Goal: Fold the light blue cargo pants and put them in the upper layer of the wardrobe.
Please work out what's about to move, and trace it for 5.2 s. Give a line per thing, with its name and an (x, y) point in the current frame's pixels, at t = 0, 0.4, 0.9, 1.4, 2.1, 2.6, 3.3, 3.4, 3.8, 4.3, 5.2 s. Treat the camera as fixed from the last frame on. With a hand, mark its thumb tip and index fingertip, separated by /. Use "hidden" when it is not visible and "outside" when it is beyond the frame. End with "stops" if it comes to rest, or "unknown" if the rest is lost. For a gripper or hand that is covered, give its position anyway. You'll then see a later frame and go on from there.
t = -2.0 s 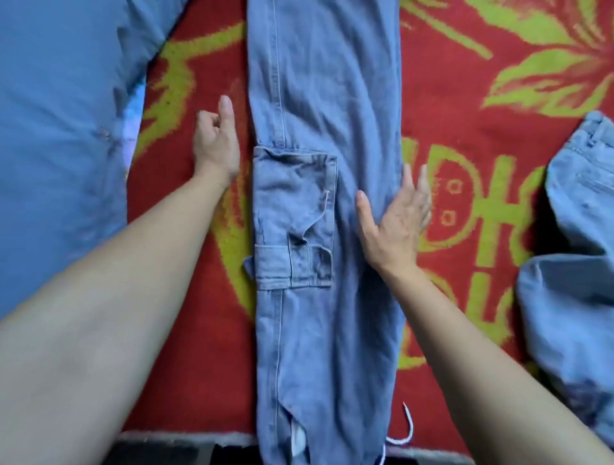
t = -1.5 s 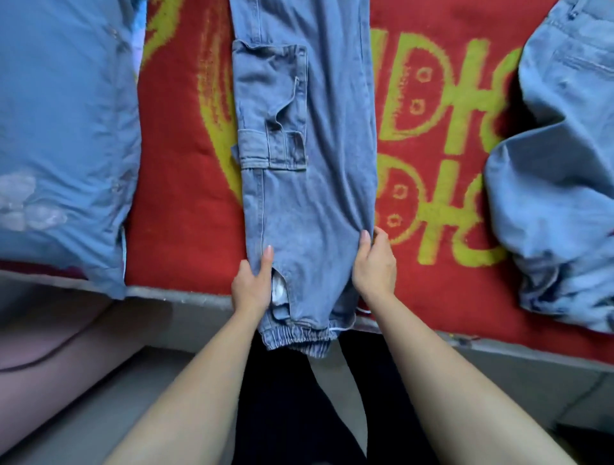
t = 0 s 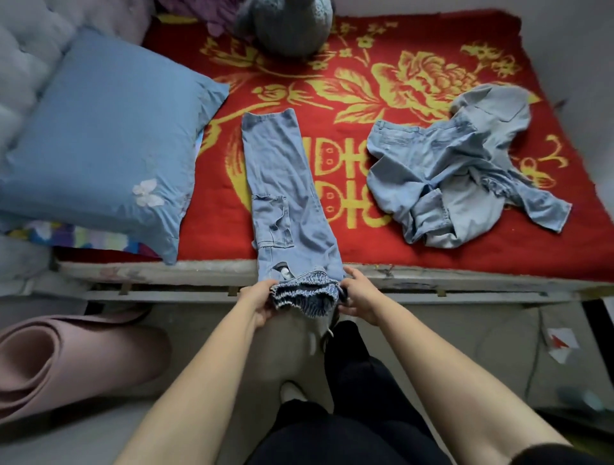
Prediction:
light blue cargo pants: (293, 211) (293, 192) (287, 199) (287, 210) (288, 209) (287, 189) (281, 172) (281, 174) (282, 172) (285, 175) (287, 189)
left hand: (283, 286)/(281, 285) (279, 239)/(285, 237) (272, 228)/(260, 230) (267, 219)/(259, 222) (270, 262)/(281, 236) (272, 240)/(275, 233) (269, 184)/(258, 177) (272, 192)/(259, 180) (274, 194)/(262, 183) (265, 162)/(255, 158) (258, 143)/(238, 136)
right hand: (342, 287)/(339, 269) (328, 236)/(323, 237) (313, 223)/(318, 221) (313, 215)/(318, 220) (318, 259)/(305, 237) (316, 229)/(321, 224) (307, 176)/(306, 176) (304, 179)/(308, 174) (306, 183)/(312, 173) (299, 165)/(307, 154) (294, 137)/(309, 133)

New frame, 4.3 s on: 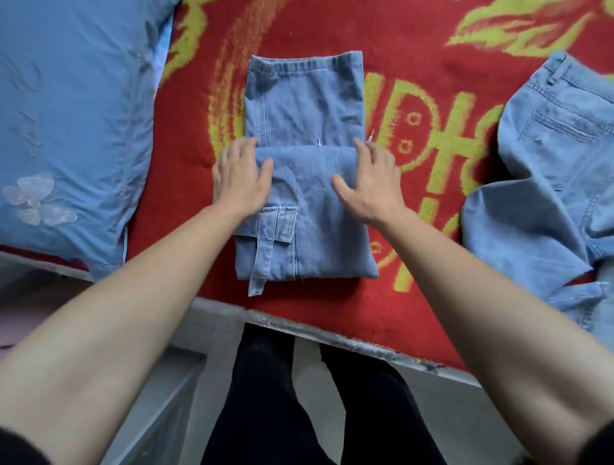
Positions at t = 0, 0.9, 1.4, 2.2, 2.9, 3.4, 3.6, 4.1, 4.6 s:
light blue cargo pants: (305, 182) (313, 193) (311, 199) (313, 228) (317, 268) (307, 260) (276, 251) outside outside
left hand: (267, 157)/(251, 137) (266, 85)/(230, 59) (241, 111)/(243, 104) (262, 194)/(263, 176) (281, 275)/(280, 236) (258, 274)/(265, 259) (202, 331)/(208, 291) unknown
right hand: (335, 173)/(360, 140) (345, 81)/(379, 70) (371, 111)/(371, 109) (353, 234)/(366, 244) (327, 275)/(334, 240) (345, 265)/(341, 249) (323, 287)/(309, 246) unknown

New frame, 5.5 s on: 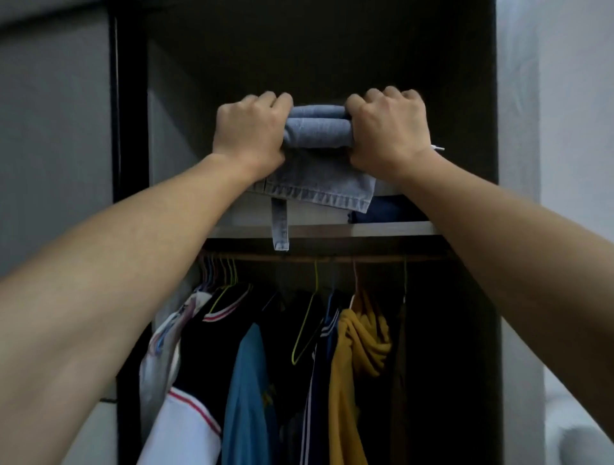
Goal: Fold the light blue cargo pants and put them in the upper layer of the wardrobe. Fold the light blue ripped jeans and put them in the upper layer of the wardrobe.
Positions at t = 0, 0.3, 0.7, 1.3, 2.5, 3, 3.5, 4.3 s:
light blue cargo pants: (319, 153) (317, 164) (301, 175) (308, 215) (274, 226) hidden hidden hidden
left hand: (283, 142)/(282, 111) (287, 156)/(290, 137) (280, 171)/(281, 156) (286, 225)/(298, 208) (402, 182)/(390, 147) unknown
right hand: (348, 146)/(356, 114) (342, 159)/(344, 137) (318, 168)/(319, 154) (317, 225)/(323, 207) (511, 196)/(537, 138) unknown

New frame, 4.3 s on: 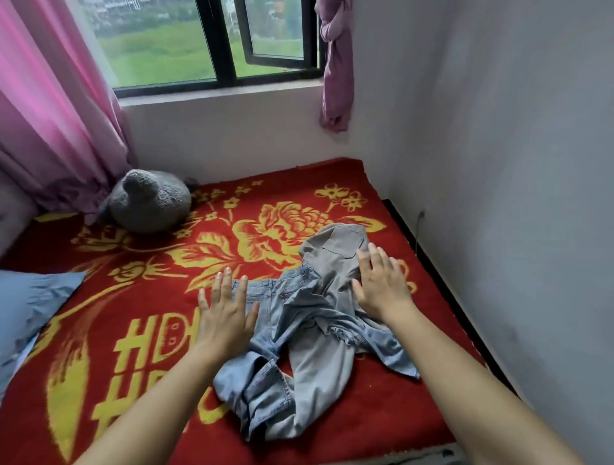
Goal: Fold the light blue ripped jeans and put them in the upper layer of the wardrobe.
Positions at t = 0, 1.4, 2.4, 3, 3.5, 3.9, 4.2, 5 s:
light blue ripped jeans: (283, 321) (283, 321) (280, 369) (240, 325) (249, 340) (217, 267) (161, 124) (193, 297)
left hand: (257, 302)/(243, 274) (205, 350)/(200, 354) (250, 323)/(245, 322) (185, 304)/(179, 286) (141, 299)/(146, 299) (114, 215)/(131, 213) (3, 30)/(18, 25) (127, 339)/(146, 324)
right hand: (352, 277)/(361, 247) (274, 327)/(271, 306) (301, 321)/(314, 321) (306, 276)/(298, 263) (282, 271)/(293, 274) (253, 182)/(245, 186) (189, 6)/outside (254, 298)/(249, 295)

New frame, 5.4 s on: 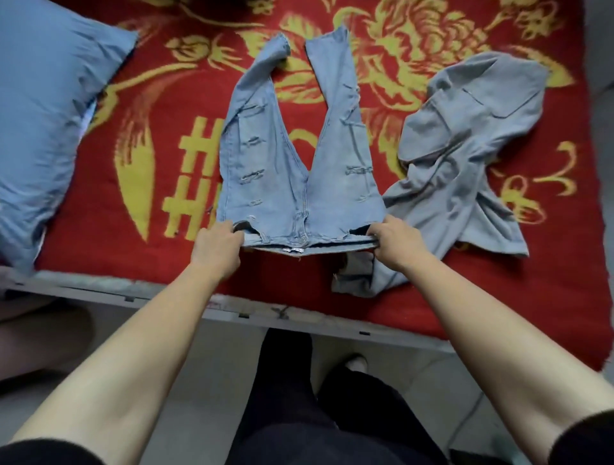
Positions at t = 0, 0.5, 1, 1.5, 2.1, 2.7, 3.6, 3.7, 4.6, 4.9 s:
light blue ripped jeans: (302, 177) (303, 205) (302, 210) (302, 218) (300, 209) (262, 198) (262, 190) (262, 181) (262, 147) (265, 151)
left hand: (231, 247)/(235, 240) (259, 317)/(255, 297) (325, 269)/(329, 266) (343, 283)/(347, 281) (331, 286)/(333, 282) (234, 310)/(233, 307) (233, 167)/(221, 150) (234, 152)/(226, 132) (228, 134)/(216, 114) (229, 133)/(217, 113)
right hand: (374, 244)/(370, 235) (363, 315)/(357, 287) (379, 232)/(386, 227) (371, 228)/(374, 229) (354, 213)/(355, 214) (218, 232)/(216, 211) (272, 151)/(274, 140) (267, 139)/(269, 130) (233, 57)/(234, 50) (295, 61)/(322, 65)

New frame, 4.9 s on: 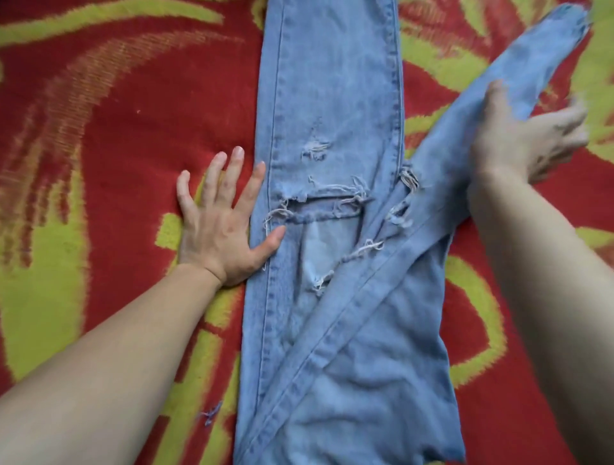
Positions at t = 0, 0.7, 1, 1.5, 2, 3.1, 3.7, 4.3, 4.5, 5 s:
light blue ripped jeans: (360, 292) (348, 282) (348, 276) (339, 274) (317, 293) (341, 437) outside outside outside outside
left hand: (280, 223)/(258, 164) (277, 221)/(256, 164) (274, 217)/(257, 164) (268, 219)/(258, 164) (262, 208)/(250, 158) outside outside outside outside outside
right hand: (496, 81)/(552, 103) (378, 61)/(391, 59) (303, 19)/(333, 27) (281, 8)/(282, 19) (364, 229)/(387, 189) outside outside outside outside outside

